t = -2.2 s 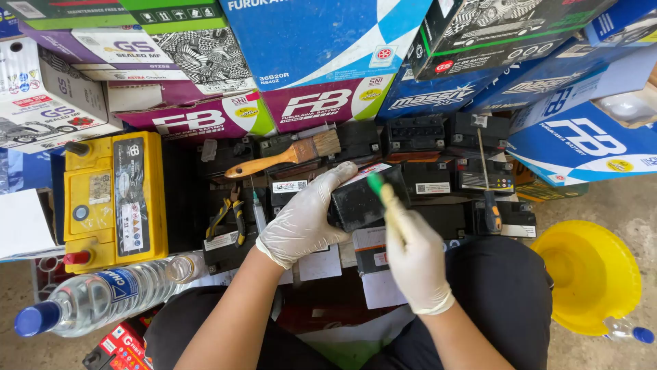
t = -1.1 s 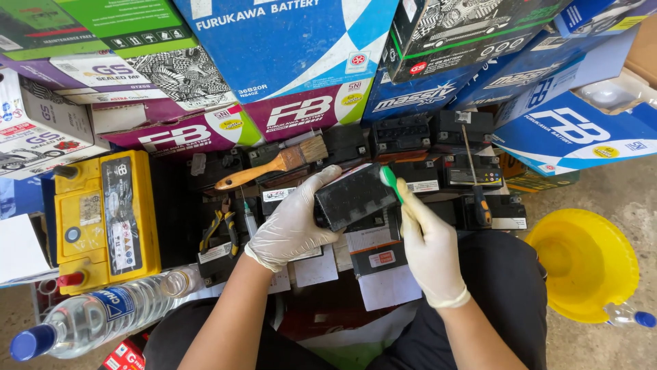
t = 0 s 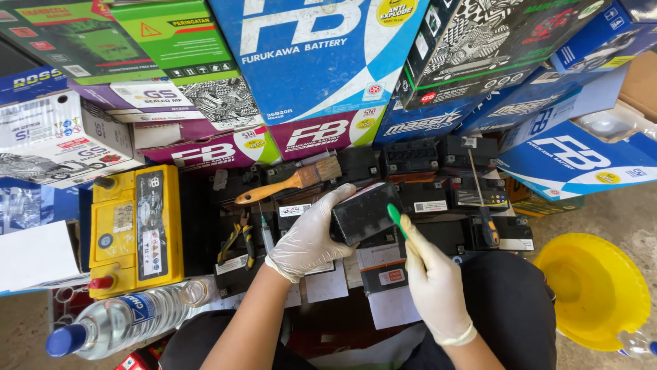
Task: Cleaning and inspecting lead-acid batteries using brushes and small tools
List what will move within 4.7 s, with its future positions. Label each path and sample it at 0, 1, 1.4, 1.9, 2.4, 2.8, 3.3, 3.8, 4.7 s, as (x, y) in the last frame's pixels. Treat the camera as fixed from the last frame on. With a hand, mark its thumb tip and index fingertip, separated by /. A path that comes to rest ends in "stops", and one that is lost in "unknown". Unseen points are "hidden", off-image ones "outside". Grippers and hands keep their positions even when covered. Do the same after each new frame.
green toothbrush: (402, 229) (416, 224) (401, 215) (369, 238) (395, 227) (399, 231) (360, 245) (362, 233) (379, 226)
left hand: (351, 246)/(353, 189) (361, 237)/(349, 186) (366, 234)/(351, 189) (361, 239)/(349, 192) (357, 245)/(349, 196) (360, 251)/(351, 201) stops
right hand: (409, 249)/(406, 220) (422, 243)/(419, 219) (405, 231)/(403, 207) (380, 255)/(371, 236) (403, 244)/(402, 220) (410, 250)/(402, 222) (374, 264)/(358, 236) (374, 253)/(360, 223) (389, 243)/(379, 215)

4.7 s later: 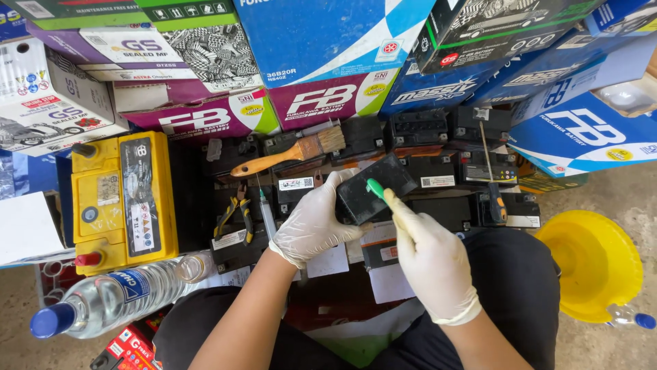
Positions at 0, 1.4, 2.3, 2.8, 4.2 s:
green toothbrush: (388, 202) (406, 205) (382, 207) (386, 180) (381, 187)
right hand: (398, 221)/(389, 191) (418, 226)/(408, 194) (394, 226)/(380, 196) (395, 196)/(382, 175) (389, 210)/(377, 174)

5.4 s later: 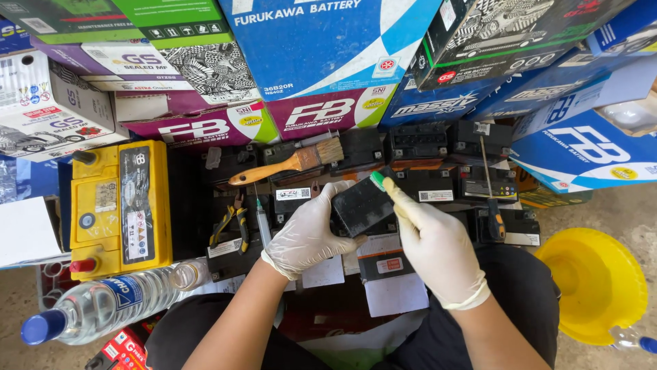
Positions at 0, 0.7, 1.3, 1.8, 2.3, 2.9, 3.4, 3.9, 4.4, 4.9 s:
green toothbrush: (389, 195) (410, 204) (415, 201) (380, 213) (395, 200) (372, 225) (372, 230) (371, 222) (381, 203) (375, 203)
right hand: (402, 212)/(389, 182) (420, 223)/(411, 190) (424, 218)/(416, 188) (391, 234)/(379, 201) (404, 217)/(392, 187) (381, 244)/(366, 211) (385, 249)/(367, 217) (387, 238)/(367, 212) (393, 223)/(376, 194) (388, 222)/(371, 192)

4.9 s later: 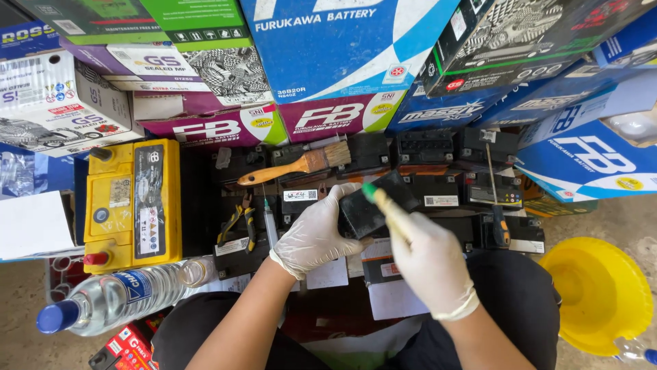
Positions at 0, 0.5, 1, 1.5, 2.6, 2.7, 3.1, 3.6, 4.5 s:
green toothbrush: (383, 206) (361, 221) (393, 203) (361, 223) (364, 222) (383, 207) (403, 191) (378, 209) (405, 226)
right hand: (395, 225)/(379, 194) (376, 242)/(355, 212) (404, 220)/(389, 189) (374, 245)/(357, 213) (376, 242)/(356, 211) (395, 225)/(378, 192) (412, 208)/(403, 176) (386, 232)/(373, 198) (417, 244)/(409, 214)

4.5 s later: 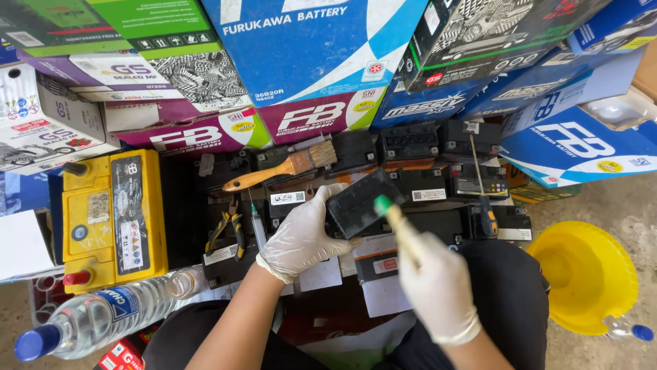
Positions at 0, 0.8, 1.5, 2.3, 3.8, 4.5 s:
green toothbrush: (393, 222) (390, 213) (398, 204) (404, 197) (376, 230) (403, 211)
right hand: (406, 240)/(395, 210) (400, 232)/(390, 204) (410, 223)/(396, 200) (416, 216)/(405, 195) (391, 252)/(375, 218) (413, 233)/(405, 200)

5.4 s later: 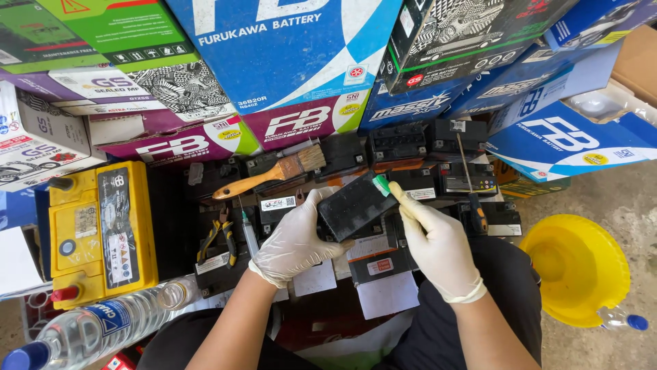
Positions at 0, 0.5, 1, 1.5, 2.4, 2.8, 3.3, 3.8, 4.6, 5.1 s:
green toothbrush: (394, 199) (381, 201) (360, 217) (344, 228) (383, 201) (364, 212) (356, 222) (374, 213) (392, 199) (386, 201)
left hand: (354, 248)/(337, 201) (353, 249)/(336, 201) (341, 250)/(334, 195) (345, 248)/(335, 193) (354, 248)/(336, 200) (345, 250)/(336, 195) (340, 250)/(334, 194) (354, 248)/(336, 198) stops
right hand: (405, 214)/(394, 192) (395, 220)/(382, 198) (372, 235)/(358, 209) (358, 246)/(341, 220) (393, 220)/(381, 191) (378, 233)/(367, 202) (370, 241)/(356, 211) (388, 230)/(375, 211) (406, 218)/(396, 187) (400, 221)/(390, 189)

